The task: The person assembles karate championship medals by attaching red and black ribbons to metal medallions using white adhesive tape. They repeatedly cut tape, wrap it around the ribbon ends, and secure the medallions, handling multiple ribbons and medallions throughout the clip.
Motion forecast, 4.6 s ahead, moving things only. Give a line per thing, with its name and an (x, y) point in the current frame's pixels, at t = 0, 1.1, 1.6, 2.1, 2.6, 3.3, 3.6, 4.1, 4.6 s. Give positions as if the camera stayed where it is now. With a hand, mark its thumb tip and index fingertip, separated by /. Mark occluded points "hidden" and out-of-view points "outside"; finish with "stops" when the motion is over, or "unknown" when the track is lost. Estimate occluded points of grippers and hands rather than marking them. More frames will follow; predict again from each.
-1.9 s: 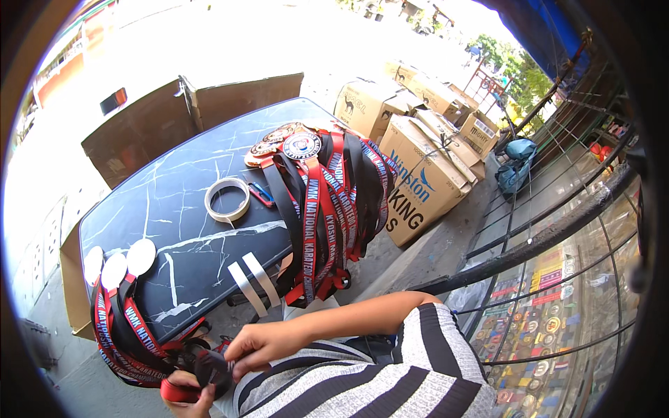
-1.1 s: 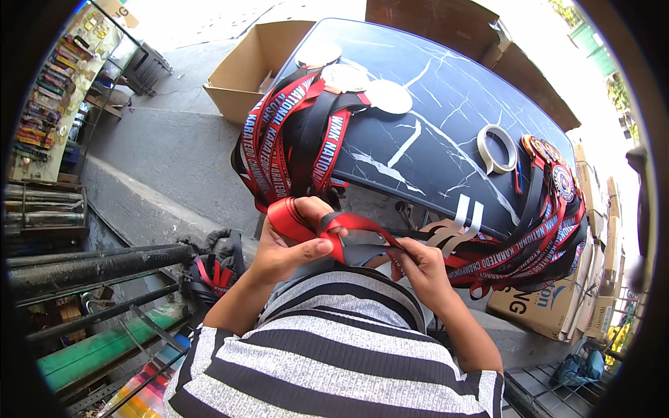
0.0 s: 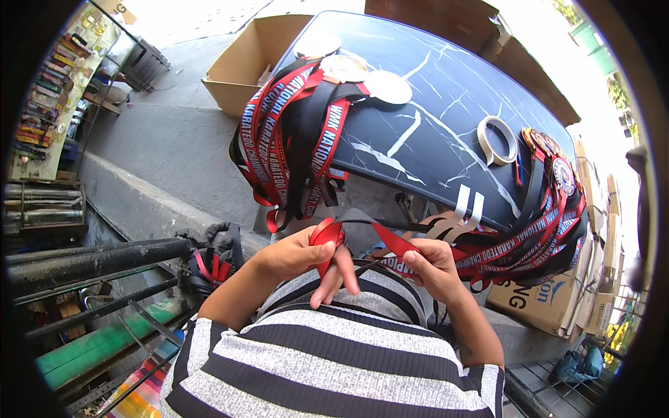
bunch of red and black medal ribbons: (325, 236) (355, 253) (305, 240) (315, 217) (281, 219) (302, 216) (329, 246) (339, 247) (338, 223)
silver medal with red and black ribbon: (341, 70) (341, 70) (336, 74) (327, 234) (289, 245) (354, 233) (358, 266) hidden hidden
silver medal with red and black ribbon: (387, 88) (387, 88) (387, 88) (387, 88) (387, 88) (387, 88) (387, 88) (387, 88) (353, 168)
left hand: (325, 226)/(349, 292) (366, 249)/(374, 288) (340, 260)/(360, 238) (368, 252)/(356, 188) (331, 218)/(337, 203) (344, 228)/(342, 213) (348, 278)/(344, 288) (351, 278)/(349, 292) (372, 238)/(381, 191)
right hand: (401, 254)/(401, 272) (387, 169)/(375, 152) (346, 106)/(324, 90) (361, 235)/(365, 222) (371, 243)/(369, 239) (379, 238)/(361, 223) (376, 274)/(381, 268) (380, 125)/(366, 99) (379, 171)/(379, 162)

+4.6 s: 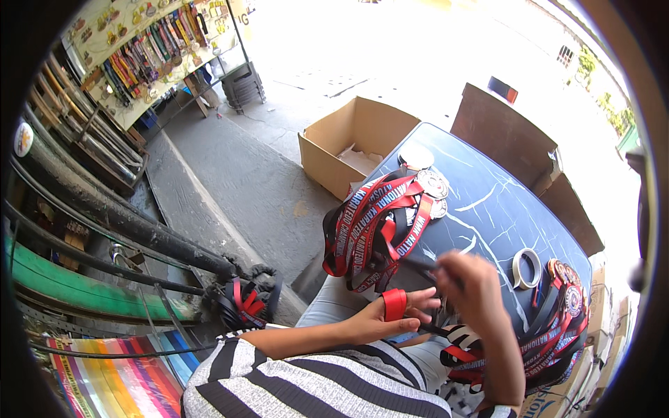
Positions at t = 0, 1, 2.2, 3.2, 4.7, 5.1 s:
bunch of red and black medal ribbons: (394, 304) (373, 307) (375, 279) (376, 276) (391, 291) (392, 312)
silver medal with red and black ribbon: (423, 268) (370, 294) (403, 309) (421, 320) (419, 315) (416, 323)
left hand: (417, 322)/(432, 290) (403, 331)/(409, 318) (403, 297)/(405, 280) (402, 299)/(406, 287) (416, 318)/(414, 306) (388, 330)/(392, 342)
right hand: (441, 275)/(442, 268) (386, 329)/(381, 330) (400, 339)/(388, 337) (432, 333)/(416, 343) (410, 337)/(415, 329) (429, 333)/(427, 334)

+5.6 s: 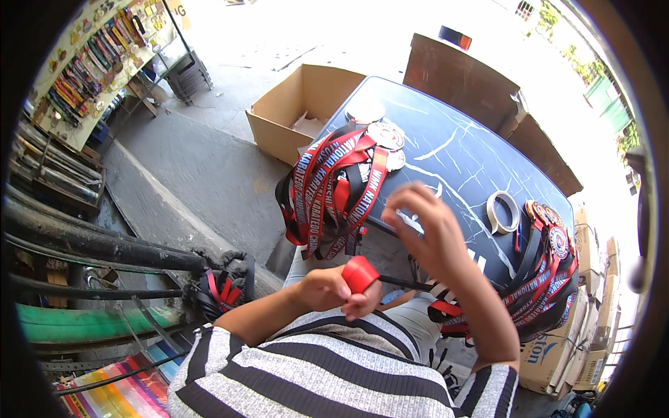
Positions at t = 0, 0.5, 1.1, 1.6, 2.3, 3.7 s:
bunch of red and black medal ribbons: (360, 274) (345, 282) (358, 279) (348, 269) (342, 265) (369, 293)
silver medal with red and black ribbon: (385, 136) (383, 137) (395, 160) (375, 260) (376, 299) hidden
left hand: (348, 295)/(349, 306) (351, 272)/(390, 295) (383, 318)/(390, 240) (386, 281)/(394, 267) (377, 280)/(382, 272) (361, 297)/(377, 330)
right hand: (391, 221)/(394, 213) (389, 166)/(374, 150) (399, 188)/(396, 173) (398, 294)/(397, 280) (370, 298)/(365, 294) (403, 195)/(397, 182)

